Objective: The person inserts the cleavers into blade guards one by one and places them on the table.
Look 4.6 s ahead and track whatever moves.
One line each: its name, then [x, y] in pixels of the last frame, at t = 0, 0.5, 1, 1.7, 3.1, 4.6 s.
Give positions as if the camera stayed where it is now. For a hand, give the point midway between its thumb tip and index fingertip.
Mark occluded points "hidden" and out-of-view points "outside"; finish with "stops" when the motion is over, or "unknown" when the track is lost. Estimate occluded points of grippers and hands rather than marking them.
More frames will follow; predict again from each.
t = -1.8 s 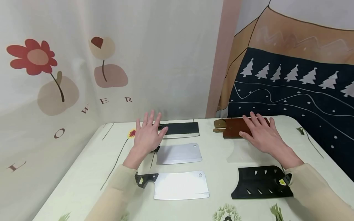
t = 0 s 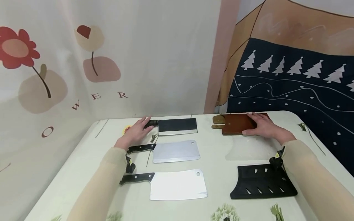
brown leather sheath: [242, 124] [242, 124] [243, 124] [242, 123] [240, 122] [234, 123]
right hand: [241, 124] [242, 124] [242, 124] [242, 124] [239, 123] [233, 123]

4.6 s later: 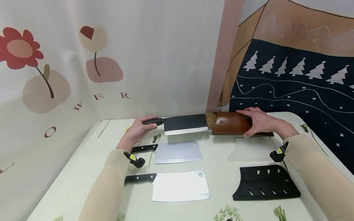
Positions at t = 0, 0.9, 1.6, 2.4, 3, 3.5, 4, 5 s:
black-bladed cleaver: [175, 124] [175, 124] [175, 125] [180, 124] [186, 125] [187, 123] [189, 121] [187, 119]
brown leather sheath: [236, 124] [230, 123] [229, 125] [222, 126] [216, 126] [214, 125] [213, 124] [207, 124]
left hand: [151, 121] [151, 122] [152, 122] [157, 120] [163, 120] [167, 119] [172, 117] [178, 118]
right hand: [235, 124] [230, 123] [228, 124] [221, 125] [215, 125] [213, 124] [212, 122] [205, 123]

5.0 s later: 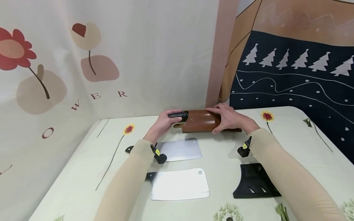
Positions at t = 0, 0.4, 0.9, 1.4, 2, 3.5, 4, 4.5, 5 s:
left hand: [176, 115] [176, 116] [170, 116] [158, 117] [140, 131] [129, 148] [131, 148] [132, 149] [130, 146]
right hand: [204, 120] [204, 121] [204, 122] [213, 120] [233, 131] [252, 146] stops

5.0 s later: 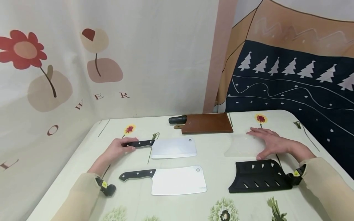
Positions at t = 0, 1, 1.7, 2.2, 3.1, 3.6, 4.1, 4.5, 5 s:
silver cleaver with black handle: [165, 147] [167, 148] [168, 142] [171, 140] [174, 131] stops
translucent white blade guard: [250, 145] [250, 142] [249, 140] [241, 140] [230, 141] [228, 142] [226, 142] [225, 142] [223, 140]
left hand: [131, 145] [133, 144] [131, 142] [134, 140] [137, 134] [138, 135] stops
right hand: [246, 147] [250, 143] [248, 141] [239, 140] [228, 142] [226, 143] [225, 144] [225, 143] [223, 142]

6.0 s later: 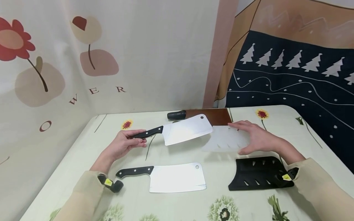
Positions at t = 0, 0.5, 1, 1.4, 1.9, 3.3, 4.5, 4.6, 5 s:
silver cleaver with black handle: [176, 132] [178, 136] [181, 142] [182, 143] [184, 143] [205, 140] [201, 140] [202, 140] [207, 141]
translucent white blade guard: [230, 139] [233, 140] [235, 141] [231, 143] [230, 143] [222, 140] [215, 140] [216, 141] [218, 141]
left hand: [139, 137] [141, 140] [144, 142] [146, 139] [147, 138] [169, 137] [164, 139] [162, 139] [159, 139]
right hand: [229, 139] [231, 139] [235, 140] [230, 141] [229, 142] [221, 139] [212, 140] [213, 140] [216, 141]

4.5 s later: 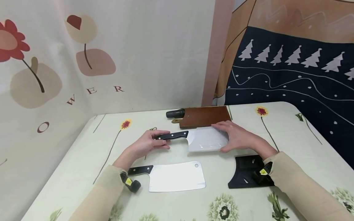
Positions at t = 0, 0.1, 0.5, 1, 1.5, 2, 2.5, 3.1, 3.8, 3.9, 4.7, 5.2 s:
silver cleaver with black handle: [166, 177] [166, 177] [166, 177] [166, 177] [166, 177] [166, 177] [166, 177] [166, 177] [163, 180] [162, 180] [166, 179] [172, 161]
black slotted blade guard: [257, 172] [257, 172] [257, 172] [257, 172] [257, 172] [257, 172] [257, 172] [257, 172] [262, 172] [262, 172] [259, 162] [248, 158]
left hand: [163, 138] [161, 138] [158, 138] [151, 139] [128, 156] [120, 167] [122, 171] [125, 173] [124, 171] [124, 170] [127, 168] [132, 157]
right hand: [211, 138] [212, 138] [215, 139] [216, 139] [235, 143] [255, 162] [258, 172] [258, 172] [257, 171] [257, 171] [255, 161] [244, 156]

